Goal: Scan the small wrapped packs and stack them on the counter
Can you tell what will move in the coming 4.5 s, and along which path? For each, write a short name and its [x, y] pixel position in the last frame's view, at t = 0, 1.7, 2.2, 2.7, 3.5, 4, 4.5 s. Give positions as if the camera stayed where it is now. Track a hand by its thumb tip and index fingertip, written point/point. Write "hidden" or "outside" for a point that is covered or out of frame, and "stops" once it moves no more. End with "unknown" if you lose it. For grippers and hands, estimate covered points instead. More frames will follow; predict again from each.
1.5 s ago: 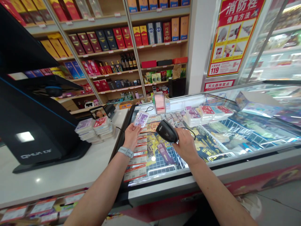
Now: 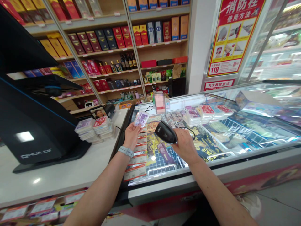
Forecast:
black handheld barcode scanner: [166, 133] [172, 128] [174, 127] [173, 128] [173, 127] [172, 129] [168, 131]
small purple-label wrapped pack: [141, 119] [169, 114] [182, 112] [194, 110] stops
left hand: [142, 125]/[139, 123] [167, 117]/[164, 116] unknown
right hand: [174, 139]/[170, 133] [176, 135]/[177, 128] [178, 134]/[179, 128] [178, 135]/[179, 127] [176, 134]/[178, 127] [176, 134]/[177, 127] [173, 137]/[172, 130]

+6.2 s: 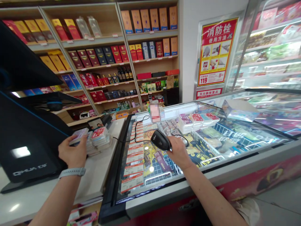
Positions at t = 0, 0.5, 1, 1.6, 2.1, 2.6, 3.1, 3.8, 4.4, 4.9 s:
small purple-label wrapped pack: hidden [118, 130] [136, 134] [135, 136] [133, 135] [132, 133] [130, 134] [136, 131] stops

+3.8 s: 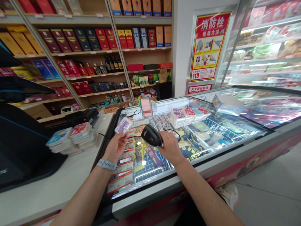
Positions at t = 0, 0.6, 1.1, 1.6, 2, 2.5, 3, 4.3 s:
left hand: [123, 132]/[123, 129] [127, 132]/[126, 130] [128, 132]/[125, 130] [130, 133]/[127, 130] stops

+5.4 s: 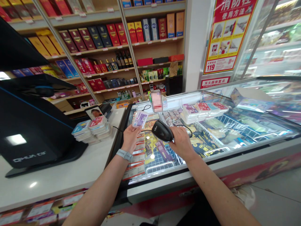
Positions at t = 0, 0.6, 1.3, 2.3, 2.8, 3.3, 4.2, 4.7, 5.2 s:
black handheld barcode scanner: [162, 131] [162, 131] [162, 132] [167, 127] [169, 126] [170, 126] [169, 126] stops
small purple-label wrapped pack: [140, 119] [140, 119] [140, 120] [160, 113] [182, 105] [186, 106] [192, 107] stops
left hand: [143, 127]/[140, 124] [143, 127]/[140, 124] [143, 126]/[140, 124] [160, 119]/[158, 115] [182, 111]/[184, 106] unknown
right hand: [171, 137]/[167, 132] [171, 137]/[167, 132] [171, 137]/[167, 131] [172, 134]/[171, 127] [174, 132]/[174, 126] [175, 133]/[175, 128] [174, 132]/[174, 126] [172, 132]/[173, 127] [172, 133]/[172, 127]

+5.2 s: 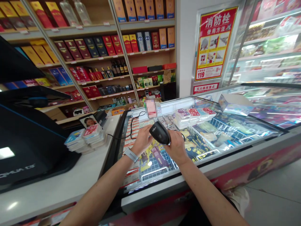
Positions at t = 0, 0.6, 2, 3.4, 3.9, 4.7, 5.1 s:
small red-label wrapped pack: [91, 130] [91, 130] [106, 127] [141, 131] [136, 134] [137, 132] [134, 129]
left hand: [152, 135]/[156, 128] [130, 132]/[130, 126] [111, 131]/[111, 124] [139, 134]/[138, 132] [134, 132]/[135, 129] [137, 134]/[137, 129] [139, 134]/[136, 129]

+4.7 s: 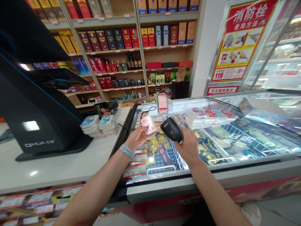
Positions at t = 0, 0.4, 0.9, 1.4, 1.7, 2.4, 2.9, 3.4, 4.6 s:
small red-label wrapped pack: [148, 125] [145, 121] [146, 120] stops
left hand: [148, 127]/[149, 122] [150, 128]/[147, 121] [148, 125]/[145, 122] stops

